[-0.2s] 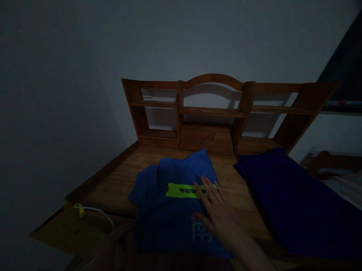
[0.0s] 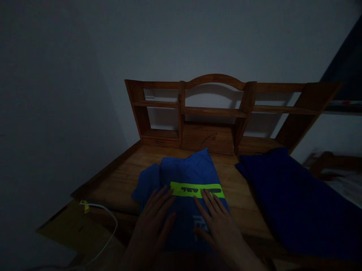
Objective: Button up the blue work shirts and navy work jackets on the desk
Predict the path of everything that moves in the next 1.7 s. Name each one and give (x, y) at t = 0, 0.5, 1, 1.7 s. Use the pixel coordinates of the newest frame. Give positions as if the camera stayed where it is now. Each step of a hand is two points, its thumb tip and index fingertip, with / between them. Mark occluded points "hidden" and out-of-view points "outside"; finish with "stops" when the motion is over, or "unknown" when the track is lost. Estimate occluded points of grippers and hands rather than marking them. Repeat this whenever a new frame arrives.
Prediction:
left hand: (169, 216)/(174, 199) (159, 186)/(158, 175) stops
right hand: (196, 229)/(196, 198) (220, 249)/(211, 218) (232, 255)/(219, 236) (240, 248)/(230, 226)

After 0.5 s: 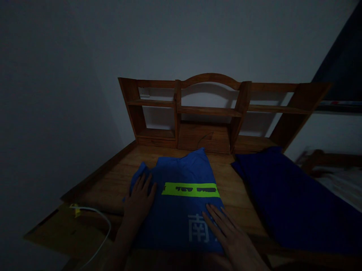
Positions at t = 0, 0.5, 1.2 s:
right hand: (215, 248)/(207, 218) (228, 254)/(214, 235) (235, 246)/(226, 224)

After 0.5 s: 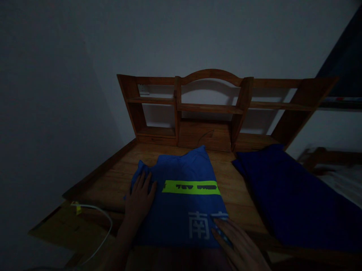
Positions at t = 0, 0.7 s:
right hand: (228, 251)/(215, 233) (236, 244)/(226, 222)

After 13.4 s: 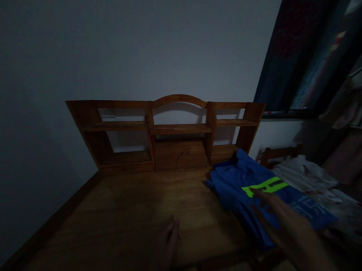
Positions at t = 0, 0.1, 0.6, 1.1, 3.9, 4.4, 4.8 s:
left hand: (177, 222)/(179, 237) (177, 222)/(179, 238) (177, 222)/(179, 238) (180, 229)/(179, 230) stops

